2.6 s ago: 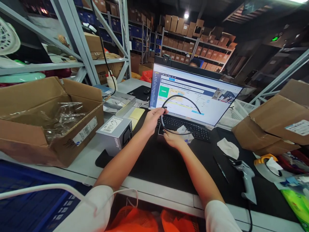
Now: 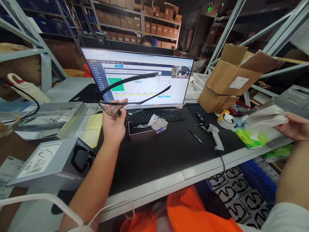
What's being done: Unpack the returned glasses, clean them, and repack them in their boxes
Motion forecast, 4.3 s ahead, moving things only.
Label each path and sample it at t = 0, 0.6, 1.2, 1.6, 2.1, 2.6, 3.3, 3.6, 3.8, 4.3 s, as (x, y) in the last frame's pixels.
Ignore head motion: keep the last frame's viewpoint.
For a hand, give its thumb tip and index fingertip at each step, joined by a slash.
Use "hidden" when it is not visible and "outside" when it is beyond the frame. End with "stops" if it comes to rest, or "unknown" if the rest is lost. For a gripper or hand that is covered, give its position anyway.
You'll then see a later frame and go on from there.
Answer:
black-framed glasses: (118, 103) (128, 107) (113, 110) (136, 109) (124, 106) (153, 122) (153, 126) (157, 128) (154, 128) (158, 128)
white cleaning cloth: (266, 121) (222, 128) (173, 107) (152, 115) (157, 116) (154, 133) (162, 138) (155, 140) (161, 140) (157, 144)
left hand: (125, 110)/(118, 104) (132, 113)/(127, 105) (120, 116)/(114, 110) (137, 118)/(130, 113) (125, 112)/(121, 109) (149, 125)/(151, 116) (152, 132)/(153, 122) (156, 136)/(158, 125) (153, 137)/(155, 127) (156, 139)/(158, 129)
right hand: (275, 101)/(271, 118) (226, 120)/(234, 123) (190, 97)/(189, 103) (145, 129)/(140, 130) (160, 110)/(156, 108) (155, 122)/(149, 115) (156, 137)/(161, 138) (153, 132)/(156, 136) (153, 140)/(156, 142) (153, 135)/(151, 137)

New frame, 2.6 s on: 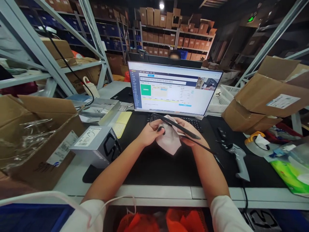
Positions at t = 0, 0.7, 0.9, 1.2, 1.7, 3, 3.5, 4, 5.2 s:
black-framed glasses: (170, 127) (169, 131) (173, 133) (170, 133) (174, 135) (167, 137) (162, 131) (164, 137) (172, 136)
white cleaning cloth: (169, 138) (176, 144) (169, 145) (175, 146) (170, 149) (172, 127) (180, 135) (175, 139) (176, 146)
left hand: (166, 129)/(170, 122) (168, 137)/(170, 128) (171, 141)/(174, 131) (167, 141)/(171, 133) (170, 144)/(174, 135) (169, 137)/(164, 129) (158, 132)/(157, 119) (169, 142)/(176, 129) (170, 144)/(177, 133)
right hand: (172, 128)/(167, 120) (171, 142)/(175, 144) (168, 136)/(170, 141) (167, 144)/(169, 147) (168, 140)/(165, 140) (169, 121)/(169, 129) (181, 123)/(179, 124) (174, 139)/(167, 134) (167, 148)/(162, 140)

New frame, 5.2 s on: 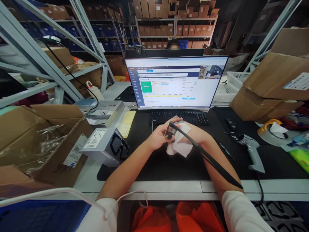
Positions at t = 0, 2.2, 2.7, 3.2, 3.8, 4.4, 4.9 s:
black-framed glasses: (176, 131) (174, 131) (159, 121) (170, 131) (161, 117) (171, 123) (170, 123)
white cleaning cloth: (181, 142) (177, 143) (173, 128) (178, 122) (197, 130) (186, 128) (185, 126)
left hand: (175, 140)/(181, 128) (175, 140)/(179, 130) (161, 123)/(156, 112) (173, 131)/(165, 122) (153, 117)/(157, 108) (166, 127)/(169, 119) (164, 126)/(169, 118)
right hand: (172, 144)/(167, 136) (173, 143)/(167, 137) (166, 121)/(162, 123) (171, 118)/(170, 122) (196, 125)/(190, 124) (183, 133)/(180, 136) (179, 130)/(176, 125)

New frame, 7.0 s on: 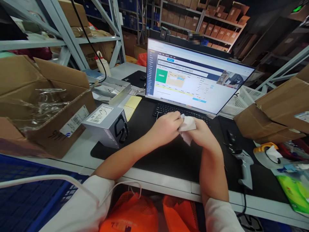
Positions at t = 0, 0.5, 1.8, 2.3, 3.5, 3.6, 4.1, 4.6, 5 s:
black-framed glasses: (182, 119) (174, 107) (180, 112) (185, 113) (186, 113) (186, 111) (181, 112) (181, 123) (181, 122)
white cleaning cloth: (187, 127) (212, 111) (188, 124) (189, 122) (191, 123) (192, 121) (204, 121) (193, 127) (193, 127)
left hand: (179, 126)/(181, 124) (166, 107)/(168, 98) (172, 116)/(175, 108) (175, 117)/(178, 111) (175, 116)/(179, 109) (176, 116)/(180, 110) (171, 113)/(178, 105) (174, 126)/(185, 119) (178, 125)/(184, 116)
right hand: (186, 129)/(184, 129) (209, 114)/(210, 106) (177, 124)/(173, 126) (187, 117)/(185, 112) (194, 112)/(192, 109) (200, 111)/(194, 109) (210, 111)/(209, 112) (187, 131)/(183, 138) (186, 130)/(185, 137)

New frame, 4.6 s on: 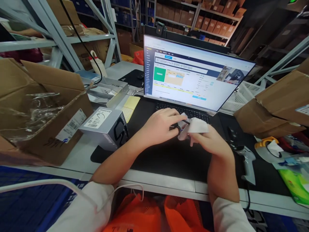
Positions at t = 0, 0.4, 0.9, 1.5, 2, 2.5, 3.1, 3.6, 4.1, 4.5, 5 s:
black-framed glasses: (182, 123) (183, 122) (181, 121) (180, 122) (182, 124) (179, 123) (180, 125) (182, 110) (186, 112) (185, 110) (177, 120)
white cleaning cloth: (196, 127) (196, 127) (194, 126) (190, 130) (192, 133) (189, 132) (188, 133) (191, 118) (194, 120) (210, 119) (206, 120)
left hand: (176, 126)/(187, 119) (180, 126)/(186, 116) (180, 124)/(183, 114) (183, 126)/(184, 117) (184, 127)/(187, 119) (182, 125)/(183, 117) (180, 126)/(184, 120) (173, 112)/(170, 107) (179, 116)/(179, 111) (178, 110)/(176, 103) (179, 120)/(186, 113)
right hand: (189, 131)/(186, 139) (189, 131)/(187, 137) (193, 124)/(192, 130) (184, 127)/(181, 127) (187, 129)/(183, 123) (186, 125)/(182, 124) (184, 134)/(185, 132) (194, 113)/(203, 106) (196, 114)/(191, 104) (208, 111)/(199, 107) (209, 116)/(205, 126)

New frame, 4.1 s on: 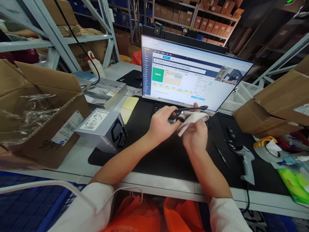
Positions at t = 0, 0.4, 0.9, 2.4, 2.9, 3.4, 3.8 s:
black-framed glasses: (184, 113) (184, 111) (175, 121) (182, 126) (179, 130) (178, 131) (179, 134)
white cleaning cloth: (192, 121) (208, 120) (205, 121) (190, 135) (189, 124) stops
left hand: (178, 117)/(177, 112) (176, 111)/(175, 104) (177, 121)/(184, 114) (183, 130)/(186, 116) (184, 134)/(178, 120) (185, 130)/(179, 123) (189, 137)/(180, 126)
right hand: (194, 115)/(189, 105) (206, 111)/(197, 107) (207, 117)/(203, 127) (188, 121)/(186, 126) (184, 119)/(180, 122) (189, 117)/(182, 123) (184, 118)/(183, 123)

